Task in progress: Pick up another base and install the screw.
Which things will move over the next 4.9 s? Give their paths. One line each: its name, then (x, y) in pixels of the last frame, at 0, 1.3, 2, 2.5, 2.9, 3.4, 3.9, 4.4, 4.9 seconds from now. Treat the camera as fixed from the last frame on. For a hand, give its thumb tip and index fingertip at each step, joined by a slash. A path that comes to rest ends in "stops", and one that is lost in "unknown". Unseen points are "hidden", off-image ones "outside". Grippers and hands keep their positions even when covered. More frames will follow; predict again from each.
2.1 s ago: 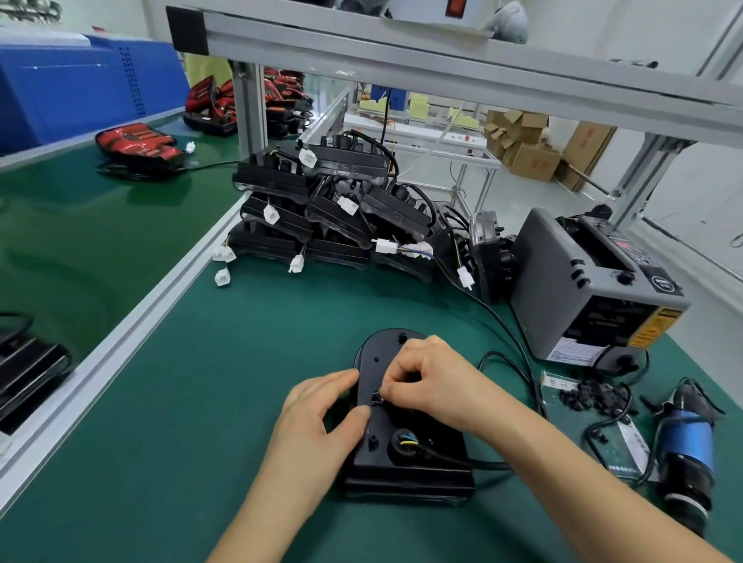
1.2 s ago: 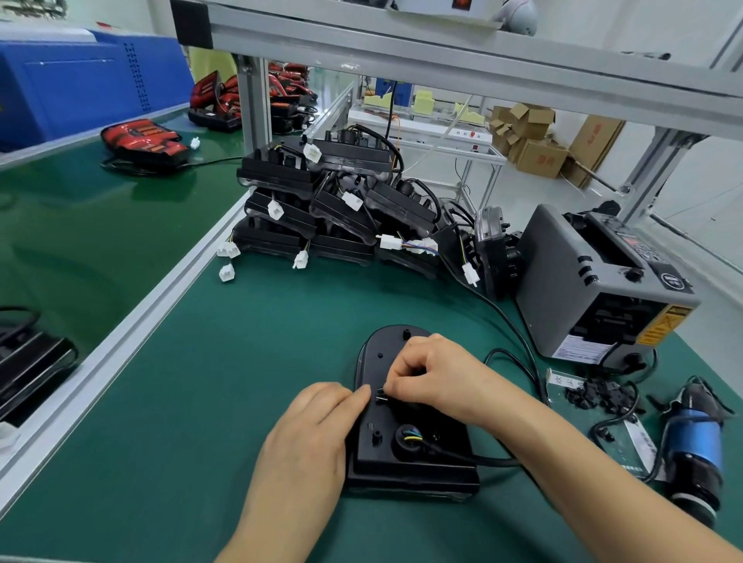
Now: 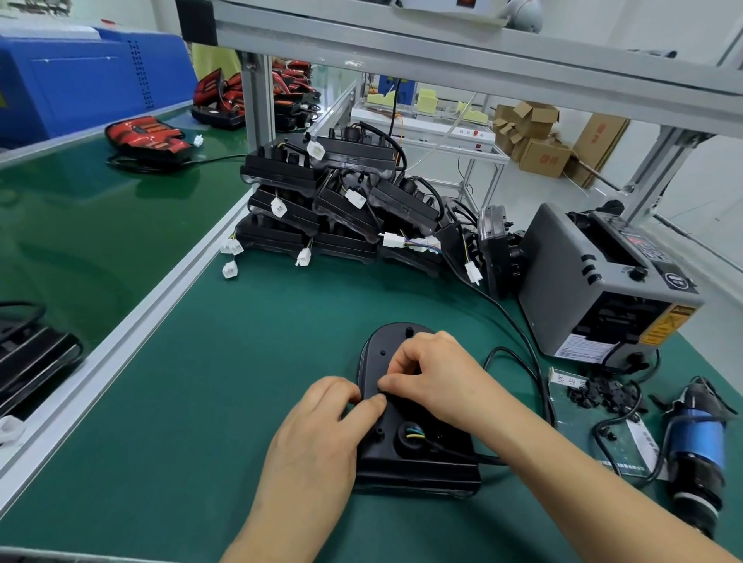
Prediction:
black plastic base with cable: (412, 412) (412, 412) (412, 412) (401, 372) (384, 385) (433, 401) (461, 429) (476, 389) (414, 355)
left hand: (343, 433)/(377, 408) (316, 418)/(367, 379) (365, 385)/(355, 389) (359, 355)/(358, 350) (337, 373)/(352, 369) (389, 384)/(395, 375) (419, 303)/(417, 289) (334, 254)/(338, 249) (315, 292)/(328, 303)
right hand: (375, 378)/(393, 385) (436, 382)/(414, 364) (464, 395)/(460, 402) (466, 385)/(450, 377) (532, 374)/(536, 364) (483, 366)/(441, 388) (503, 395)/(458, 389) (527, 373)/(474, 358) (449, 347)/(425, 340)

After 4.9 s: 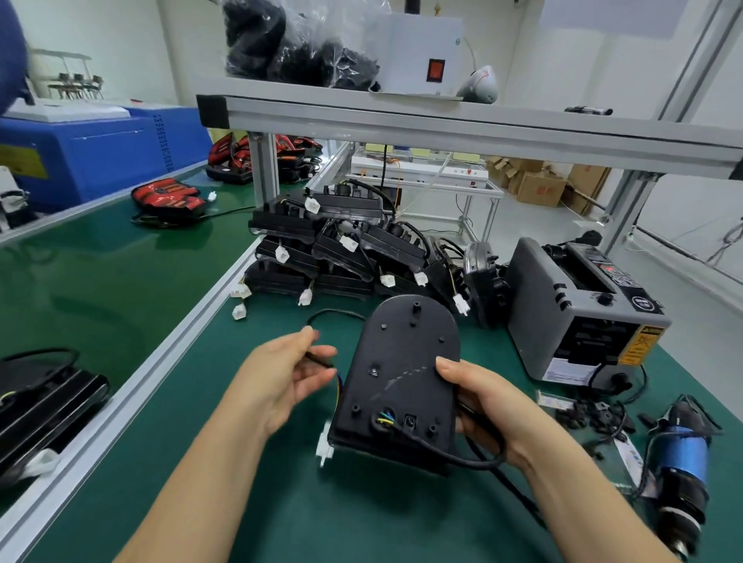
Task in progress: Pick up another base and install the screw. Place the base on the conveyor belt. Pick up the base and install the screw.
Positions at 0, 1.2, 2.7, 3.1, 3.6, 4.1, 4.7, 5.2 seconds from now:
black plastic base with cable: (401, 381) (166, 294) (95, 342) (87, 337) stops
black plastic base with cable: (347, 204) (347, 204) (347, 204) (347, 204) (347, 204) (344, 203) (347, 189) (410, 341)
left hand: (310, 328)/(322, 337) (146, 314)/(107, 314) (154, 353)/(179, 350) (107, 366)/(97, 367) (116, 353)/(116, 347) (178, 307)/(188, 309) (291, 297)/(303, 297) (341, 292)/(353, 310)
right hand: (427, 371)/(410, 367) (252, 310)/(256, 292) (152, 347)/(133, 381) (213, 351)/(191, 363) (384, 302)/(383, 284) (349, 237)/(353, 171) (364, 209)/(375, 163) (427, 379)/(421, 318)

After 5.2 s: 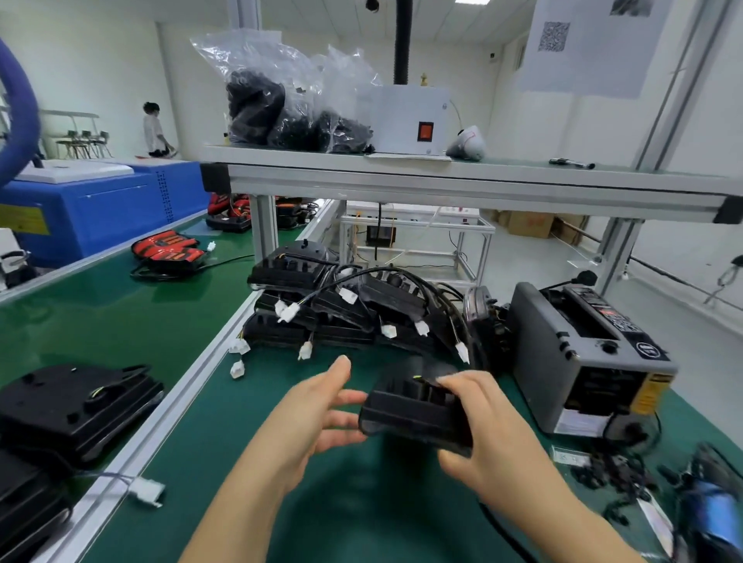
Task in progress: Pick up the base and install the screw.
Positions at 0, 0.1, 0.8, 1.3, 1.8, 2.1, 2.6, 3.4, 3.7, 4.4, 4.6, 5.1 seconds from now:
black plastic base with cable: (418, 406) (421, 435) (419, 499) (424, 497) (431, 503) stops
small black cable clip: hidden hidden hidden hidden hidden hidden hidden hidden hidden hidden (597, 459) (482, 521)
left hand: (346, 357)/(358, 374) (370, 403)/(378, 417) (390, 554)/(380, 489) outside/(447, 506) (447, 542)/(448, 531) (453, 548)/(456, 539) (455, 549)/(457, 539) (454, 546)/(455, 539) (455, 547)/(457, 540) (452, 549)/(454, 543) (454, 547)/(457, 542) outside/(451, 527)
right hand: (438, 447)/(429, 380) (442, 485)/(431, 412) outside/(430, 519) (457, 541)/(442, 519) (480, 554)/(468, 527) (574, 484)/(557, 477) (602, 462)/(599, 453) (594, 454)/(595, 458) (598, 464)/(598, 468) (599, 462)/(589, 454) (604, 458)/(603, 457) (478, 517)/(480, 501)

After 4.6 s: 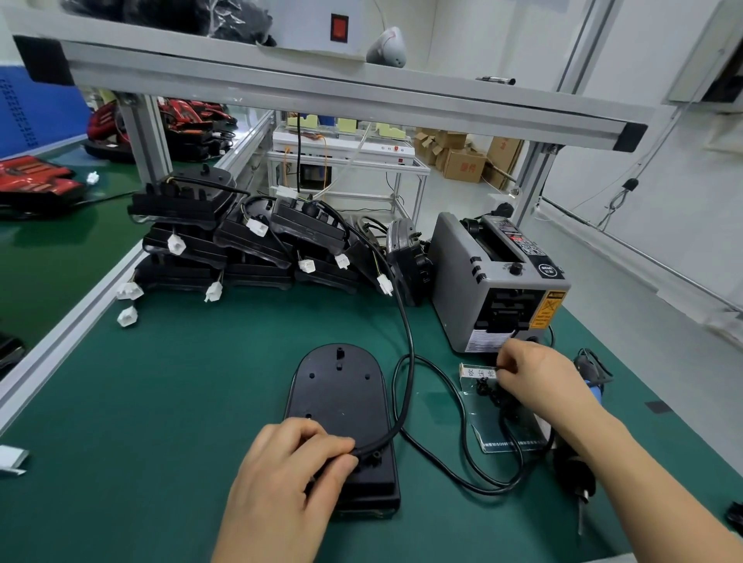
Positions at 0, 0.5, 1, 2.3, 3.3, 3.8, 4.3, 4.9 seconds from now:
small black cable clip: (497, 368) (385, 434) (368, 444) (368, 465) (364, 451) (362, 449) (364, 441) (367, 441)
left hand: (354, 461)/(361, 456) (345, 479)/(356, 443) (360, 455)/(364, 455) (357, 463)/(355, 450) (361, 469)/(360, 454) (358, 452)/(362, 442) (361, 455)/(367, 457) (369, 448)/(374, 441)
right hand: (503, 367)/(502, 366) (382, 430)/(384, 416) (367, 454)/(375, 445) (364, 482)/(376, 492) (355, 466)/(371, 450) (360, 446)/(376, 442) (365, 446)/(374, 441) (435, 387)/(431, 386)

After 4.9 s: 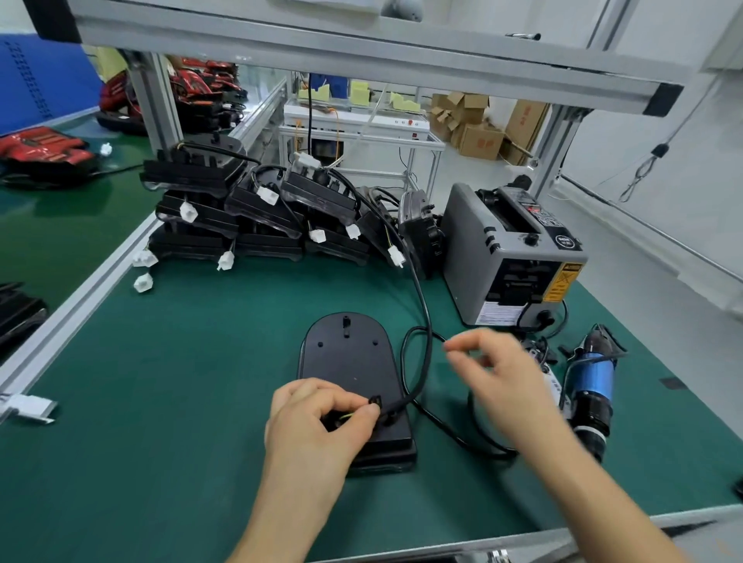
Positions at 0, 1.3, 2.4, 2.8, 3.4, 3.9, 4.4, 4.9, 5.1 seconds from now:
small black screw: hidden (460, 346) hidden hidden hidden hidden (376, 413) (370, 411) (369, 412)
left hand: (377, 409)/(382, 402) (377, 409)/(381, 404) (374, 412)/(378, 416) (373, 414)/(375, 420) (371, 418)/(377, 408) (364, 428)/(359, 401) (364, 432)/(365, 422) (369, 433)/(365, 422) (373, 433)/(363, 421)
right hand: (444, 354)/(440, 352) (459, 343)/(461, 346) (382, 396)/(390, 394) (374, 405)/(382, 399) (365, 415)/(371, 401) (375, 408)/(380, 407) (371, 411)/(380, 417) (363, 408)/(373, 412) (362, 409)/(376, 409)

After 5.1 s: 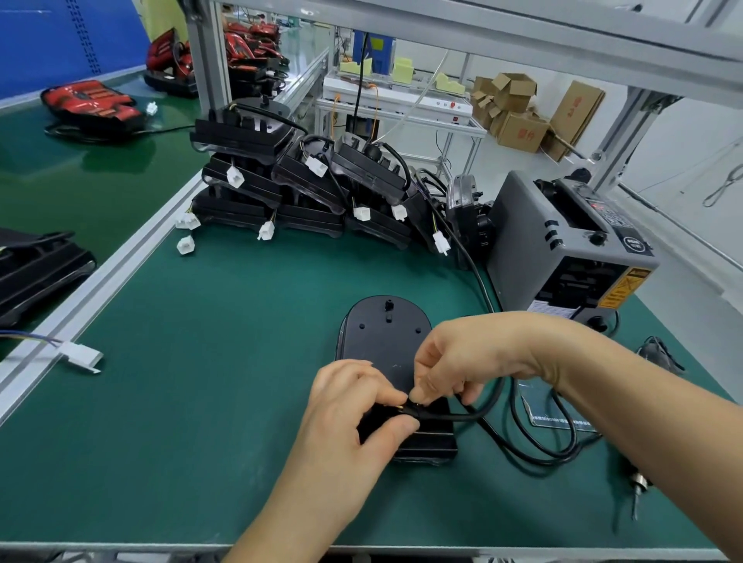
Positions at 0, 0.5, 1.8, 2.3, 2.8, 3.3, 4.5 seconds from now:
blue and black electric screwdriver: (650, 397) (650, 397) (650, 397) (645, 402) (697, 350) (568, 269) (508, 229)
left hand: (421, 425)/(410, 412) (426, 416)/(411, 411) (410, 416)/(406, 419) stops
right hand: (405, 398)/(421, 399) (410, 398)/(418, 394) (555, 338)/(562, 346) (601, 394)/(659, 386) (678, 315)/(663, 327) (605, 198)/(533, 222) (519, 182)/(491, 201)

